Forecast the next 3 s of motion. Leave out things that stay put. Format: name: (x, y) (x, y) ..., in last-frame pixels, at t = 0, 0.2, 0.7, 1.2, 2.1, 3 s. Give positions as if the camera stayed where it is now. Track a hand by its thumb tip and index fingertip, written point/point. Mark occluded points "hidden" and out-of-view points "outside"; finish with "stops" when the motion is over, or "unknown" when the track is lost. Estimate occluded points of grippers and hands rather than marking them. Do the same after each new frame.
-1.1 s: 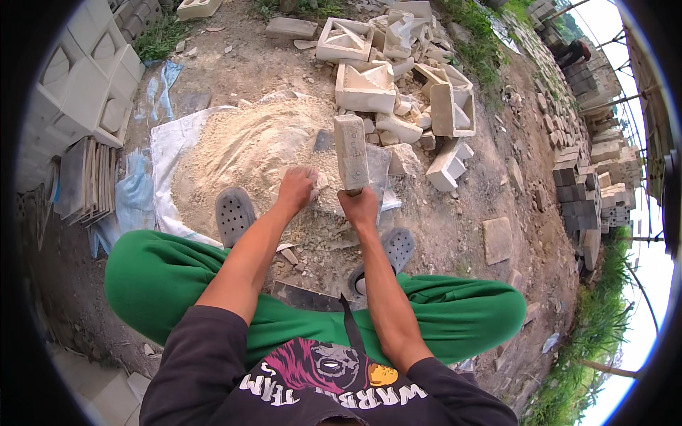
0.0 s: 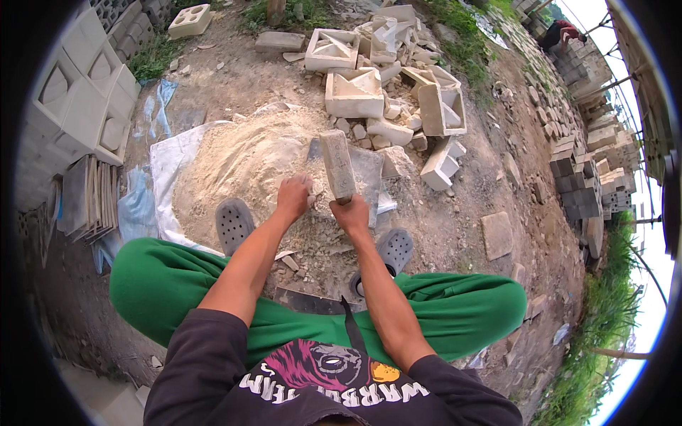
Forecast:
block-headed wooden mallet: (338, 167) (337, 184) (361, 146) (342, 164) (339, 183) (348, 166)
left hand: (312, 200)/(310, 181) (313, 198)/(309, 181) (318, 196)/(308, 191) (310, 190)/(309, 186) (314, 184)/(306, 190) (324, 196)/(312, 185)
right hand: (333, 207)/(340, 203) (333, 218)/(342, 215) (347, 189)/(355, 186) (338, 201)/(346, 197) (341, 212)/(348, 207) (345, 206)/(353, 203)

